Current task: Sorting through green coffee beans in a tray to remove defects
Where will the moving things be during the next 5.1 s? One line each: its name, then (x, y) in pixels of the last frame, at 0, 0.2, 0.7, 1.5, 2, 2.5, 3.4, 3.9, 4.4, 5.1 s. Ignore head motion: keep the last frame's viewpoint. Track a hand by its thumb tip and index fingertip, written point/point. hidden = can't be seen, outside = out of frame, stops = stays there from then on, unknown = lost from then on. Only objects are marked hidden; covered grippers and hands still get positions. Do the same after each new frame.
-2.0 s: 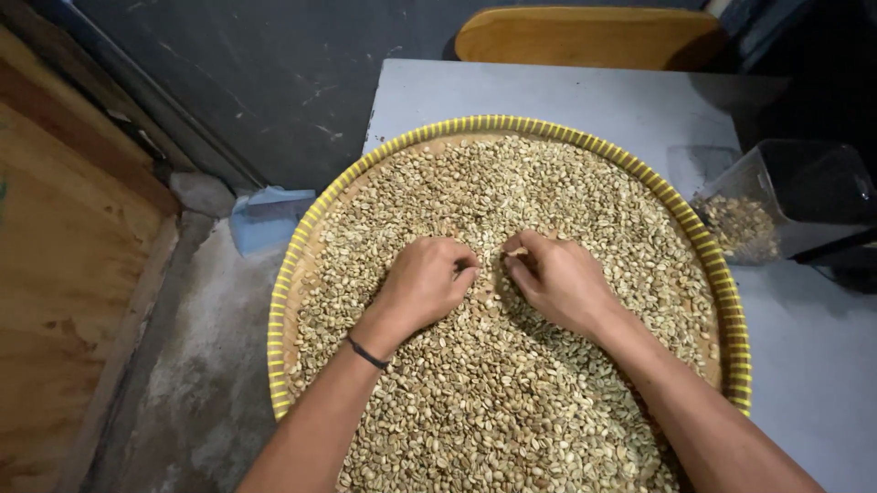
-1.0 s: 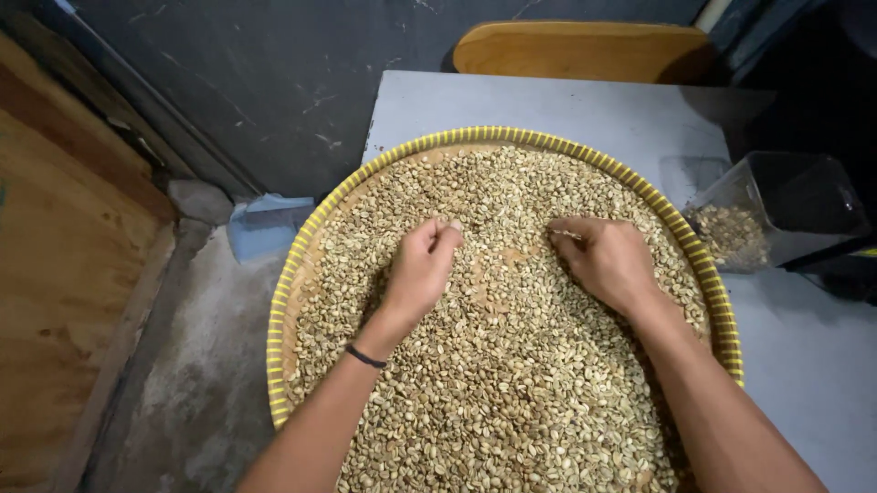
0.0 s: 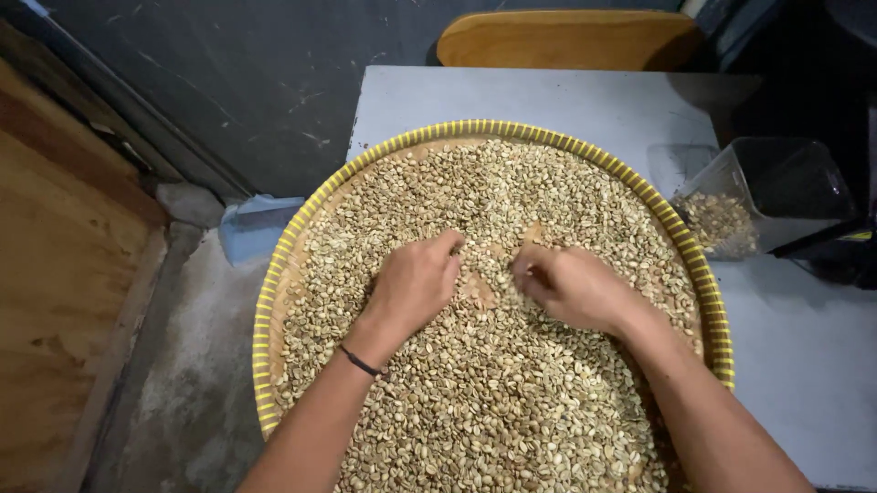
left hand: (456, 268)/(463, 253) (469, 284)/(481, 281) (469, 292)/(465, 298) (469, 294)/(469, 297) (446, 295)/(460, 285) (431, 307)/(450, 289) (455, 316)/(456, 315) (448, 268)/(446, 281) (427, 250)/(441, 258) (417, 250)/(412, 256)
right hand: (524, 290)/(516, 283) (530, 281)/(523, 270) (523, 275)/(518, 265) (529, 272)/(524, 260) (501, 302)/(499, 297) (479, 308)/(467, 303) (483, 308)/(478, 296) (514, 255)/(512, 267) (460, 317)/(454, 315) (457, 330)/(462, 318)

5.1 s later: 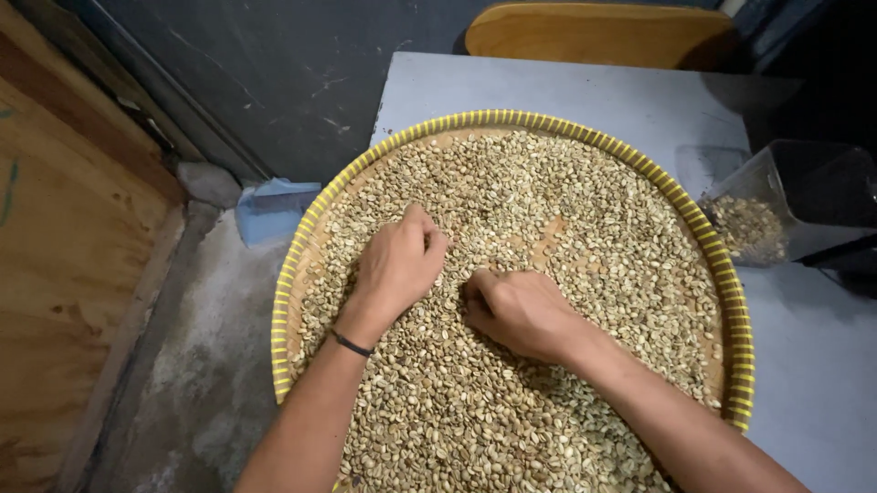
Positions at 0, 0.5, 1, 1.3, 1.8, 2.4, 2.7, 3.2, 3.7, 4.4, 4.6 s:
left hand: (438, 237)/(432, 243) (506, 279)/(490, 270) (457, 236)/(455, 244) (466, 277)/(470, 273) (447, 258)/(456, 260) (449, 270)/(447, 278) (453, 231)/(462, 246) (478, 297)/(480, 301) (468, 245)/(480, 260) (475, 305)/(481, 305) (477, 302)/(473, 307)
right hand: (474, 320)/(479, 309) (552, 228)/(550, 225) (519, 259)/(503, 269) (515, 279)/(500, 266) (499, 281)/(492, 277) (525, 247)/(511, 244) (519, 288)/(515, 286) (514, 314)/(514, 316) (545, 269)/(533, 281) (544, 267)/(532, 277) (535, 304)/(532, 323)

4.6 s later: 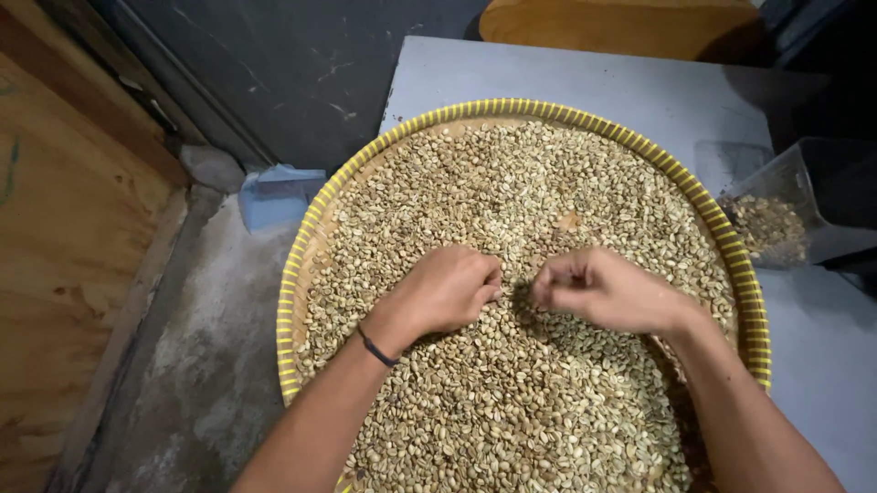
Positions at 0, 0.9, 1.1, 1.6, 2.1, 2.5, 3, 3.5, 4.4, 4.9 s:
left hand: (487, 296)/(483, 301) (506, 307)/(507, 314) (483, 241)/(489, 259) (530, 321)/(531, 320) (506, 261)/(513, 273) (499, 237)/(506, 251) (516, 298)/(518, 299) (487, 228)/(494, 238) (466, 288)/(465, 291) (462, 251)/(460, 256)
right hand: (548, 300)/(544, 320) (563, 269)/(560, 277) (562, 271)/(568, 278) (565, 253)/(575, 282) (555, 320)/(562, 319) (563, 285)/(556, 291) (561, 295)/(556, 293) (534, 308)/(528, 304) (525, 280)/(524, 278) (476, 314)/(477, 303)

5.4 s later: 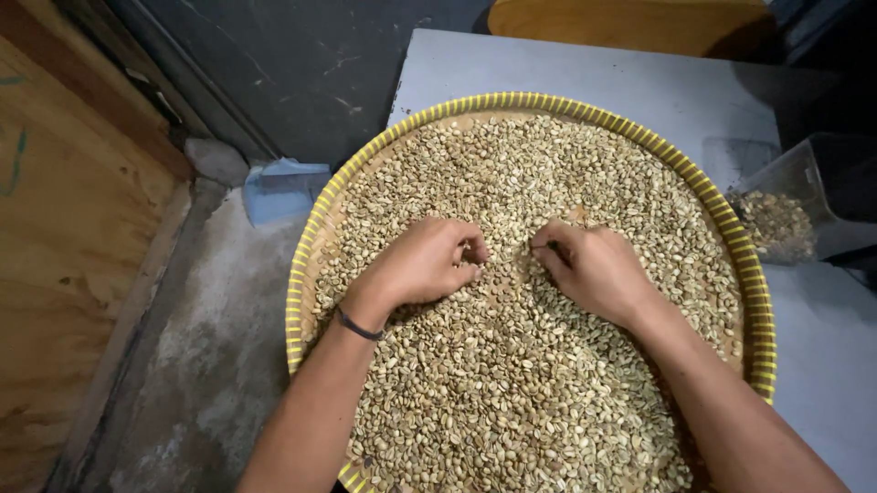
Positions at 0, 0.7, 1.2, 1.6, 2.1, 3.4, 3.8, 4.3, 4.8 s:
left hand: (472, 268)/(479, 262) (477, 255)/(477, 257) (479, 227)/(482, 236) (476, 294)/(480, 287) (466, 218)/(460, 248) (465, 209)/(469, 226) (463, 219)/(466, 226) (465, 229)/(477, 222) (474, 234)/(476, 235)
right hand: (537, 268)/(535, 254) (505, 288)/(493, 283) (500, 293)/(493, 289) (542, 252)/(527, 245) (501, 304)/(495, 298) (500, 275)/(494, 275) (493, 280)/(486, 277) (501, 284)/(504, 272) (547, 237)/(560, 232)

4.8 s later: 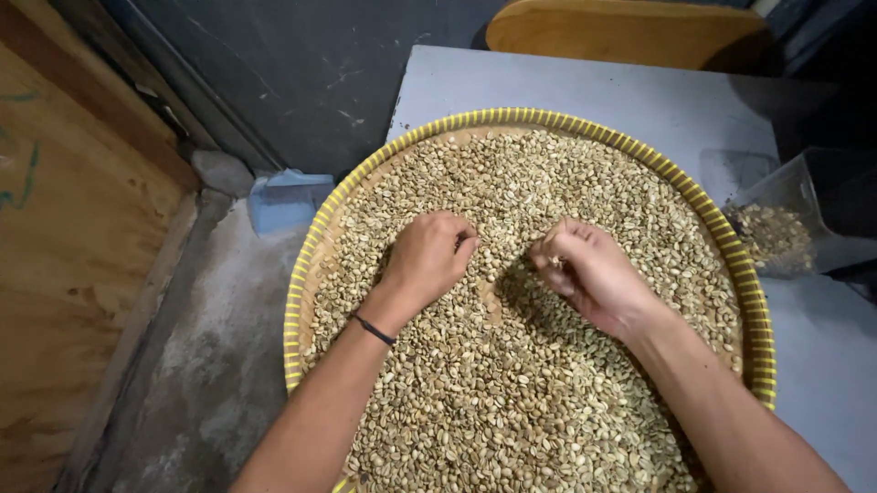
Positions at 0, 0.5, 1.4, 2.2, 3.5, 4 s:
small bunch of defective coffee beans: (555, 260) (549, 263) (539, 268) hidden hidden hidden
left hand: (471, 249)/(474, 250) (452, 209)/(443, 226) (469, 303)/(470, 300) (464, 270)/(467, 268) (478, 247)/(479, 272) (474, 293)/(484, 290)
right hand: (543, 253)/(555, 248) (512, 287)/(500, 277) (533, 258)/(534, 263) (510, 300)/(503, 294) (526, 294)/(528, 295) (549, 255)/(547, 265)

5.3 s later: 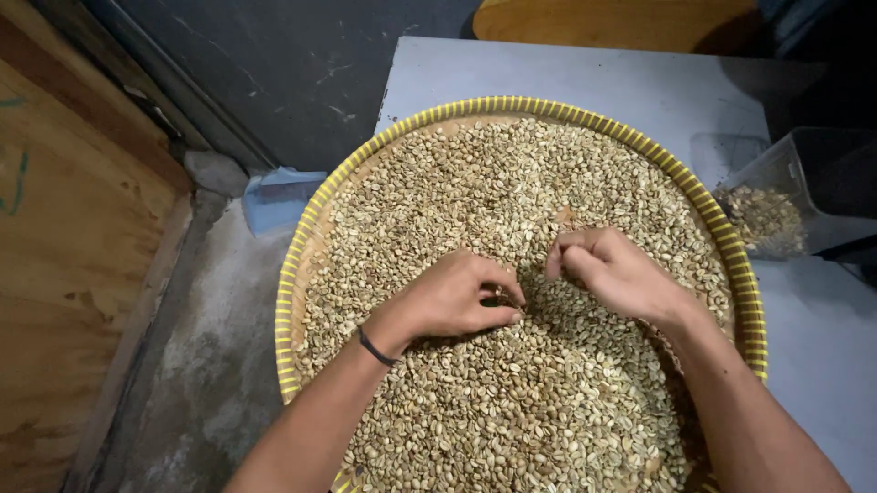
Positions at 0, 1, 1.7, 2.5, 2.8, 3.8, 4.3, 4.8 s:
left hand: (509, 314)/(520, 308) (485, 247)/(490, 257) (520, 297)/(523, 295) (501, 276)/(500, 273) (511, 285)/(514, 283) (496, 276)/(499, 275) (488, 272)/(500, 258) (506, 276)/(518, 270)
right hand: (564, 255)/(554, 287) (569, 257)/(552, 273) (557, 247)/(564, 286) (581, 249)/(569, 262) (570, 266)/(553, 269) (536, 278)/(524, 267) (529, 280)/(531, 277) (574, 223)/(557, 226)

